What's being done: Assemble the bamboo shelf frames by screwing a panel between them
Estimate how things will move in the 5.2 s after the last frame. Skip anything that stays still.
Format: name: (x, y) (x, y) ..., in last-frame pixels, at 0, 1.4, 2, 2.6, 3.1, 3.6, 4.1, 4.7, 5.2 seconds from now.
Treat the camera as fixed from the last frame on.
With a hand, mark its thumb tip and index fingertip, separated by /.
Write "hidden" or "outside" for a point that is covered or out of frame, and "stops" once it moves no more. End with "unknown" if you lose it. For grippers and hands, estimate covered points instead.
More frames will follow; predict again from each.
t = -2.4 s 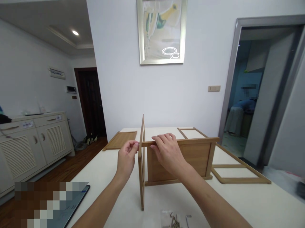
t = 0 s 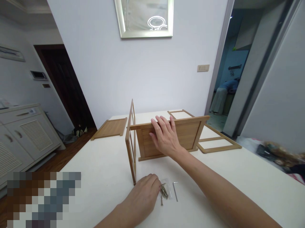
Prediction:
left hand: (156, 185)/(160, 190) (135, 155)/(132, 157) (134, 155)/(132, 156) (129, 162)/(130, 163) (131, 166)/(133, 166) (130, 166)/(133, 162) stops
right hand: (153, 133)/(151, 119) (155, 158)/(156, 159) stops

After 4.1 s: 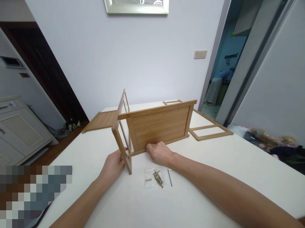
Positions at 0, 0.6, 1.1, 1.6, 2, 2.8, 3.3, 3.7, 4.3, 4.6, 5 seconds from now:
bamboo side frame: (123, 129) (123, 129) (125, 129) (125, 129) (125, 129) (126, 129) (128, 129) stops

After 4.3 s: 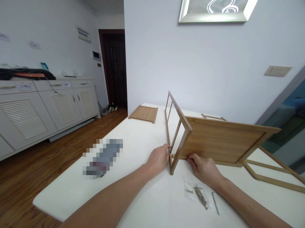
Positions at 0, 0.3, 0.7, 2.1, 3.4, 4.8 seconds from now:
bamboo shelf panel: (219, 142) (218, 142) (215, 142) (210, 143) stops
left hand: (166, 154)/(171, 148) (166, 154)/(171, 149) (166, 155)/(171, 150) (164, 156)/(167, 157) stops

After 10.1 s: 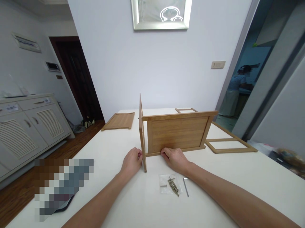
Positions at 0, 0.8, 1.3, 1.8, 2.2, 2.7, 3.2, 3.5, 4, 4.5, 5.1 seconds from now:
left hand: (139, 156)/(143, 156) (138, 152)/(141, 154) (138, 153)/(141, 153) (139, 153)/(142, 154) (139, 153)/(141, 154) (138, 154)/(141, 154) (134, 145)/(139, 148) (136, 147)/(142, 148) (139, 149)/(145, 154) stops

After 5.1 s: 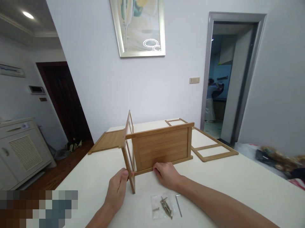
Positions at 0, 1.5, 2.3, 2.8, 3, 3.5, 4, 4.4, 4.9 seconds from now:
metal hex key: (179, 205) (179, 205) (179, 205) (179, 205) (179, 205) (179, 205) (179, 205) (181, 210) (184, 215)
left hand: (126, 170)/(133, 174) (128, 174)/(131, 175) (127, 172)/(130, 174) (127, 170)/(130, 173) (126, 168)/(129, 172) (127, 180)/(130, 178) (174, 198)/(175, 204) (174, 194)/(176, 197) (175, 195)/(178, 194)

